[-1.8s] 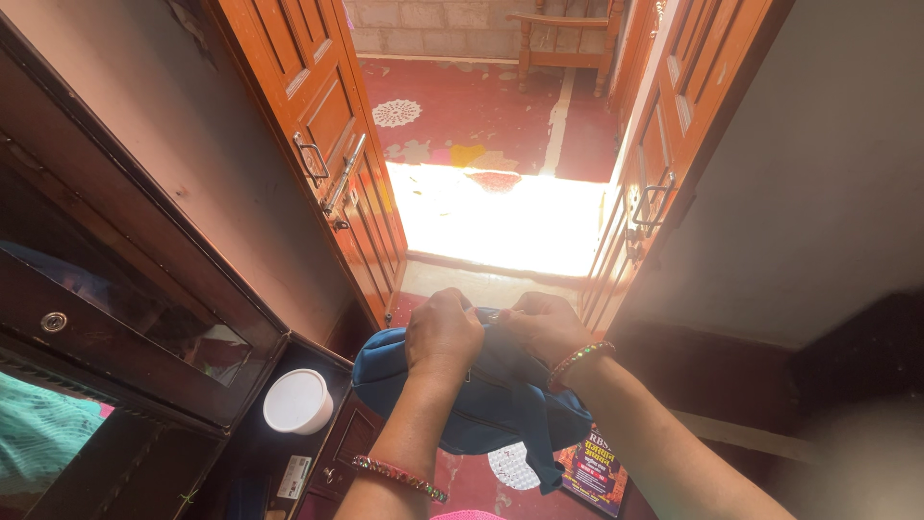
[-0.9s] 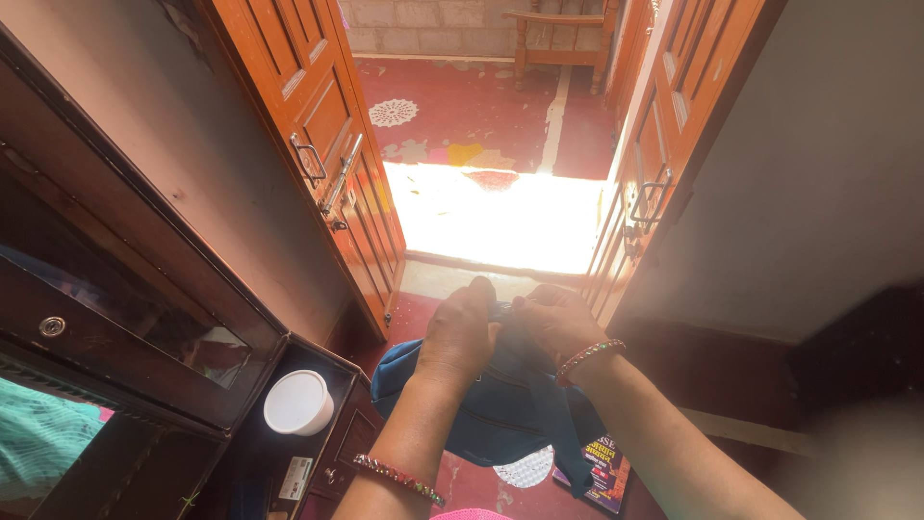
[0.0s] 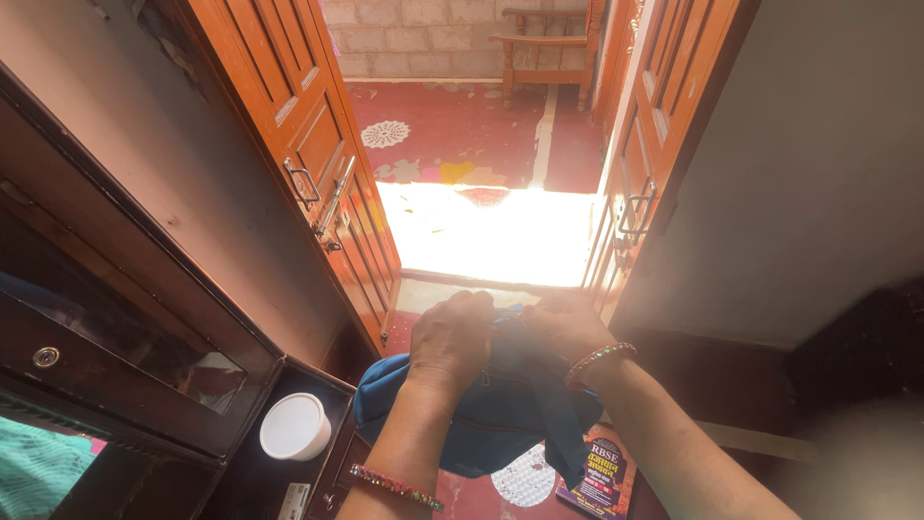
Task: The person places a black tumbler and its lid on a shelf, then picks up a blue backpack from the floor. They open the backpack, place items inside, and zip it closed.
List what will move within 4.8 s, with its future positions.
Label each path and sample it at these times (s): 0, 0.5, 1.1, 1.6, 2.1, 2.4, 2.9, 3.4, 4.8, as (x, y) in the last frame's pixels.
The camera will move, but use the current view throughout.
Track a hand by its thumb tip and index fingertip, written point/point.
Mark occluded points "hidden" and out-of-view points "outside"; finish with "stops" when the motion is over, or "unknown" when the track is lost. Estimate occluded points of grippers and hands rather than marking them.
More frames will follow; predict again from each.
left hand: (489, 323)/(482, 319) (502, 339)/(493, 307) (490, 320)/(488, 317) (485, 314)/(483, 309) (489, 311)/(487, 305) (482, 301)/(480, 297) (478, 301)/(478, 296) (476, 297)/(480, 291) (483, 297)/(464, 300)
right hand: (527, 308)/(525, 320) (522, 304)/(519, 316) (528, 304)/(528, 323) (545, 305)/(543, 322) (559, 308)/(556, 316) (578, 313)/(579, 323) (610, 328)/(611, 338) (631, 350)/(637, 359) (526, 343)/(528, 354)

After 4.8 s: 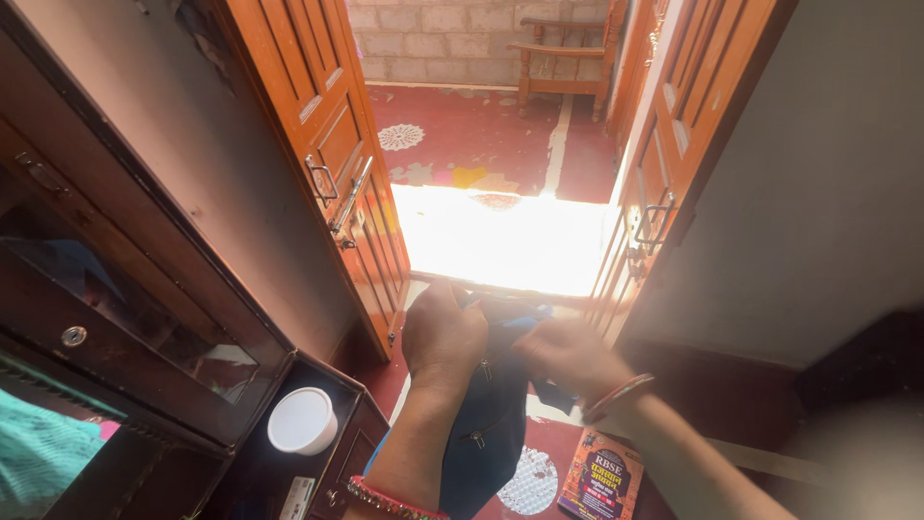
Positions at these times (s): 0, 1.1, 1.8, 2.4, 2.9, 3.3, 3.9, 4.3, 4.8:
blue backpack: (485, 407) (489, 410) (502, 410) (512, 421) (521, 435) (518, 426) (485, 419) (498, 424) (499, 433)
left hand: (479, 301)/(460, 305) (483, 307)/(468, 304) (496, 309)/(484, 306) (531, 320)/(533, 318) (569, 330)/(566, 326) (503, 321)/(505, 319) (489, 314)/(484, 312) (510, 323)/(500, 316) (529, 338)/(525, 318)
right hand: (523, 347)/(525, 358) (533, 343)/(542, 341) (542, 358)/(536, 357) (518, 353)/(508, 353) (492, 386)/(486, 381) (532, 368)/(528, 360) (579, 373)/(575, 377) (547, 350)/(541, 363) (527, 342)/(521, 346)

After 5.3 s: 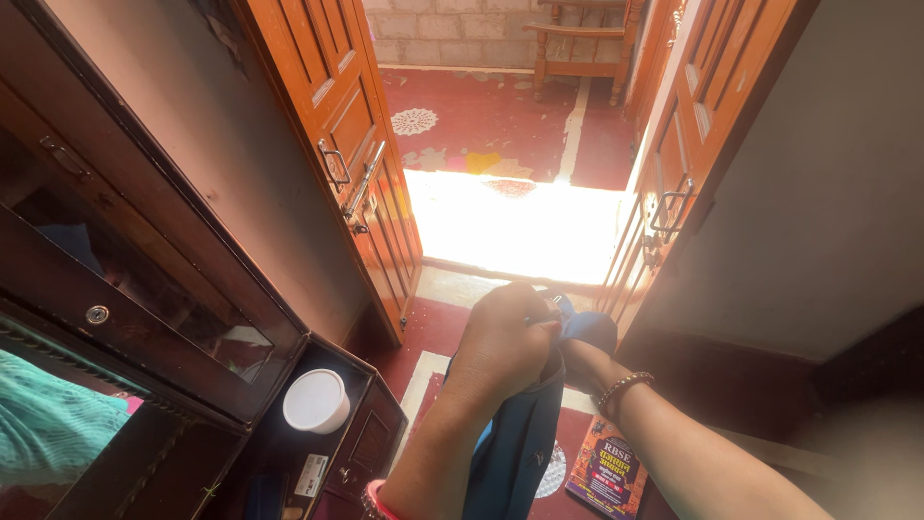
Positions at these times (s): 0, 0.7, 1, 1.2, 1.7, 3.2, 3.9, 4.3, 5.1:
blue backpack: (524, 419) (533, 411) (574, 412) (566, 415) (528, 408) (521, 395) (511, 388) (510, 410) (502, 383)
left hand: (553, 316)/(543, 316) (529, 408)/(513, 353) (577, 435)/(522, 373) (571, 375)/(564, 353) (507, 306)/(489, 319) (488, 299)/(449, 301) (471, 286)/(436, 292) (504, 351)/(480, 348) (447, 317)/(448, 314)
right hand: (538, 324)/(532, 325) (557, 309)/(547, 305) (543, 321)/(526, 318) (541, 322)/(519, 314) (529, 338)/(524, 325) (517, 322)/(519, 325) (532, 344)/(542, 335) (526, 370)/(537, 359) (538, 343)/(536, 342)

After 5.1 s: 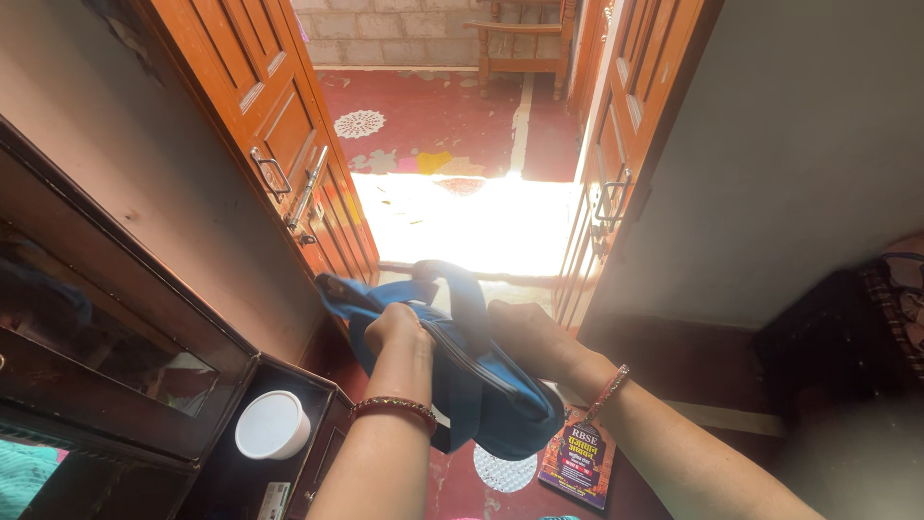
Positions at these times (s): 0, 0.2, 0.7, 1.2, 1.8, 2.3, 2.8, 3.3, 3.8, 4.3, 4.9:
blue backpack: (462, 376) (460, 388) (438, 383) (427, 386) (455, 390) (479, 410) (477, 400) (487, 417) (504, 432) (500, 438) (504, 444)
left hand: (404, 314)/(406, 310) (395, 323)/(396, 321) (362, 337)/(362, 338) (365, 344)/(367, 346) (416, 339)/(417, 344) (428, 339)/(430, 339) (470, 403)/(512, 429) (429, 363)/(412, 383) (455, 366)/(423, 360) (477, 360)/(454, 323) (468, 359)/(446, 334)
right hand: (493, 333)/(492, 332) (496, 336)/(499, 332) (538, 350)/(530, 340) (542, 330)/(542, 331) (489, 377)/(484, 305) (491, 359)/(486, 331) (495, 359)/(496, 341) (488, 363)/(493, 346) (502, 381)/(490, 351) (488, 359)/(476, 346) (512, 315)/(498, 304)

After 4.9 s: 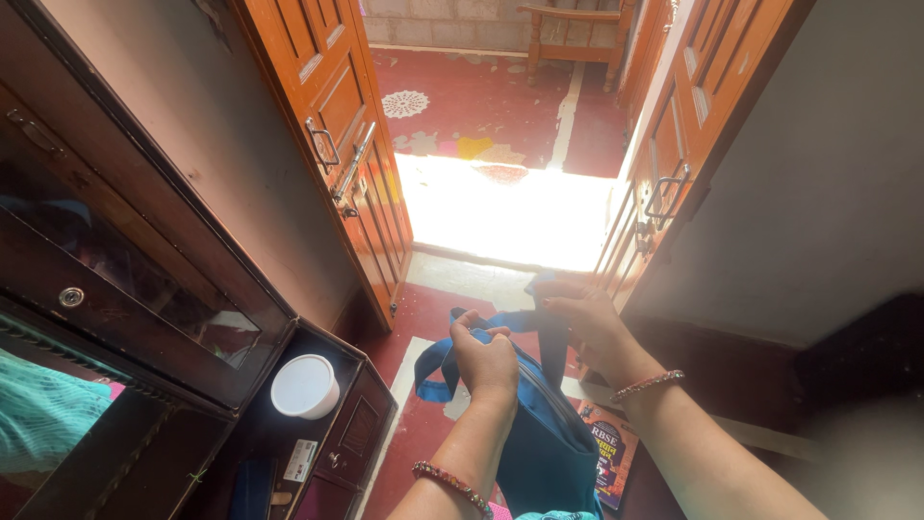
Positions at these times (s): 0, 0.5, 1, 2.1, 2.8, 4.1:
blue backpack: (531, 430) (528, 436) (531, 423) (523, 394) (502, 375) (514, 363)
left hand: (498, 342)/(476, 315) (543, 350)/(535, 343) (478, 294)/(505, 314) (543, 371)/(517, 336) (489, 289)/(493, 309) (503, 275)/(506, 295)
right hand: (546, 300)/(532, 289) (509, 301)/(491, 288) (532, 349)/(523, 317) (549, 307)/(547, 314) (517, 377)/(521, 373) (578, 332)/(579, 330)

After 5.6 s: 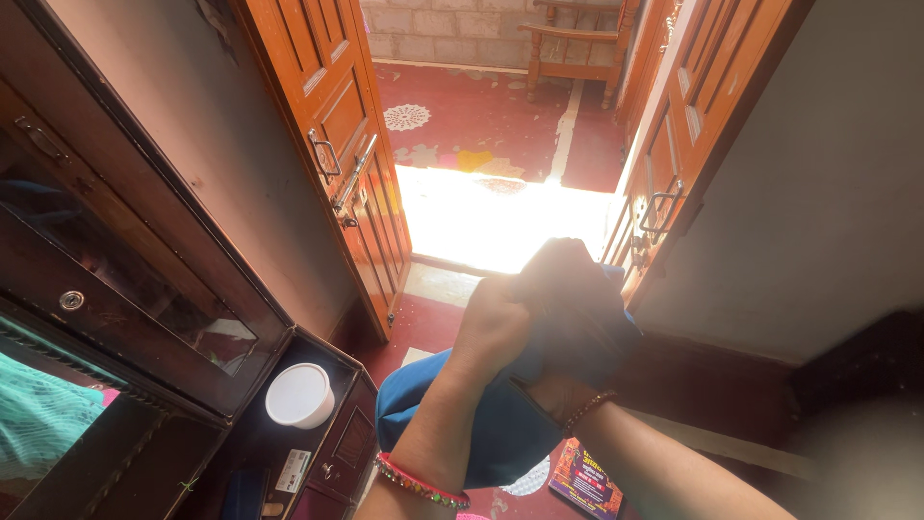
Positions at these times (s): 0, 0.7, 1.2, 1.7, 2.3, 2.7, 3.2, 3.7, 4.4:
blue backpack: (513, 373) (517, 371) (510, 368) (511, 369) (512, 363) (517, 356) (520, 362) (525, 350) (522, 376)
left hand: (528, 301)/(540, 300) (515, 288)/(521, 297) (521, 280)/(526, 290) (525, 284)/(533, 297) (525, 270)/(529, 271) (497, 274)/(505, 274) (461, 257)/(456, 266) (478, 333)/(455, 326) (550, 365)/(534, 362)
right hand: (505, 359)/(496, 363) (554, 390)/(544, 394) (573, 376)/(564, 372) (560, 373)/(556, 379) (564, 362)/(559, 363) (599, 343)/(586, 343) (611, 346)/(604, 348) (578, 307)/(575, 307) (549, 308)/(542, 311)

